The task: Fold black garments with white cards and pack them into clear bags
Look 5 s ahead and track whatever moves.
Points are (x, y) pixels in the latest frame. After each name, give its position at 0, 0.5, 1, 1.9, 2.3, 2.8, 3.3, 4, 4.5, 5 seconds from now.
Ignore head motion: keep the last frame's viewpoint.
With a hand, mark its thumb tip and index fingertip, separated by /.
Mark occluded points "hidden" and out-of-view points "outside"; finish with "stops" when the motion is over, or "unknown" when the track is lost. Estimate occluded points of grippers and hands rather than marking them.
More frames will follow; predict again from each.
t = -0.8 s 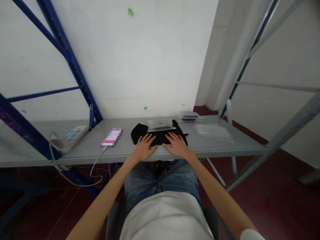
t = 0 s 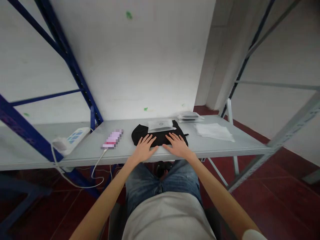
clear bag packed with a black garment: (161, 125) (161, 125) (161, 125) (161, 125) (161, 125) (159, 124) (161, 120) (187, 113) (186, 110) (186, 110)
left hand: (157, 147)/(156, 138) (157, 147)/(156, 138) (157, 147)/(156, 138) (156, 146)/(155, 137) (156, 146)/(155, 137) (156, 146)/(155, 137) (156, 146)/(155, 137) (156, 146)/(155, 138) (126, 128)/(117, 125) (128, 130)/(121, 126)
right hand: (163, 145)/(165, 136) (163, 145)/(165, 136) (163, 145)/(165, 135) (163, 144)/(165, 135) (163, 144)/(165, 135) (162, 131)/(159, 121) (162, 123)/(158, 120) (192, 115)/(187, 111) (183, 122)/(181, 114) (175, 127)/(172, 122)

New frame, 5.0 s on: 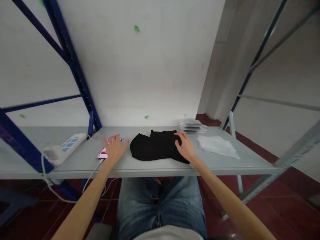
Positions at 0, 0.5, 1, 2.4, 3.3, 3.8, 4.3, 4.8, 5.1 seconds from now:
left hand: (128, 139)/(120, 135) (154, 132)/(153, 129) (151, 132)/(153, 126) (144, 140)/(148, 135) (143, 147)/(148, 145) (139, 158)/(140, 157) (139, 144)/(140, 145) (140, 140)/(136, 140) (140, 139)/(133, 143)
right hand: (177, 140)/(174, 134) (176, 135)/(171, 130) (176, 135)/(173, 130) (168, 147)/(165, 142) (187, 161)/(181, 157) (189, 159)/(184, 156) (189, 145)/(185, 145) (182, 134)/(180, 135) (164, 138)/(162, 135)

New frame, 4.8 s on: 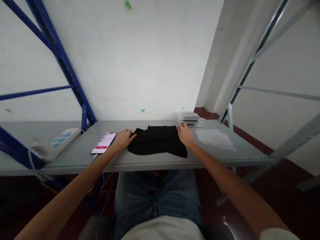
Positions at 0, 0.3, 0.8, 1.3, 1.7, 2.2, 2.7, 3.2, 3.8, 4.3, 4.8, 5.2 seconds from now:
black garment: (158, 135) (157, 135) (160, 134) (166, 132) (165, 133) (163, 133) (161, 134) (162, 130) (162, 136) stops
left hand: (136, 134)/(132, 134) (136, 133)/(129, 137) (137, 128)/(134, 129) (161, 130)/(163, 128) (170, 136)/(170, 135) (160, 159)/(163, 155) (156, 142)/(149, 138) (160, 138)/(156, 129) (158, 139)/(162, 135) (157, 141)/(163, 138) (159, 143)/(162, 137) (156, 144)/(158, 138)
right hand: (180, 128)/(178, 129) (161, 131)/(159, 128) (137, 143)/(145, 132) (162, 143)/(164, 132) (171, 128)/(170, 122) (142, 134)/(147, 131) (149, 129)/(149, 124) (165, 124)/(167, 120) (166, 131)/(165, 125) (164, 136)/(164, 131) (167, 132)/(168, 126) (205, 141)/(203, 134)

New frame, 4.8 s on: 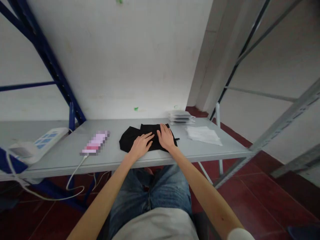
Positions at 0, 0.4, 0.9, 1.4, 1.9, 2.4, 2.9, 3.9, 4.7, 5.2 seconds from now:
clear plastic bag: (204, 135) (204, 135) (200, 131) (154, 135) (152, 135) (148, 136) (152, 133) (154, 131) (149, 130) (156, 123)
left hand: (151, 141)/(155, 135) (149, 141)/(150, 136) (143, 145)/(144, 138) (141, 140)/(145, 139) (143, 141)/(144, 133) (149, 142)/(149, 142) (134, 136)/(135, 135) (143, 142)/(144, 144) (163, 131)/(163, 134) (156, 131)/(156, 134)
right hand: (160, 130)/(160, 124) (195, 137)/(193, 131) (193, 132)/(191, 130) (159, 142)/(153, 136) (168, 139)/(163, 136) (156, 141)/(150, 137) (173, 131)/(168, 131) (154, 142)/(146, 140) unknown

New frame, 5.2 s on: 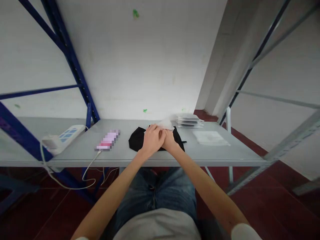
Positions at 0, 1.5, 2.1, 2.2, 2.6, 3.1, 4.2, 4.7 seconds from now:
black garment: hidden (165, 134) (166, 133) (166, 133) (165, 133) (165, 132) (167, 132) (159, 138)
clear plastic bag: (164, 125) (158, 129) (159, 128) (159, 128) (158, 128) (156, 127) (156, 126) (156, 131)
left hand: (164, 132)/(164, 135) (152, 133)/(156, 126) (151, 133)/(154, 126) (151, 132)/(153, 126) (151, 133)/(154, 126) (151, 133)/(153, 126) (154, 138)/(162, 128) (151, 140)/(153, 135)
right hand: (158, 135)/(158, 133) (165, 135)/(171, 135) (164, 132)/(167, 134) (164, 132)/(166, 133) (163, 132)/(166, 132) (161, 133)/(166, 134) (162, 129)/(175, 127) (163, 141)/(167, 129)

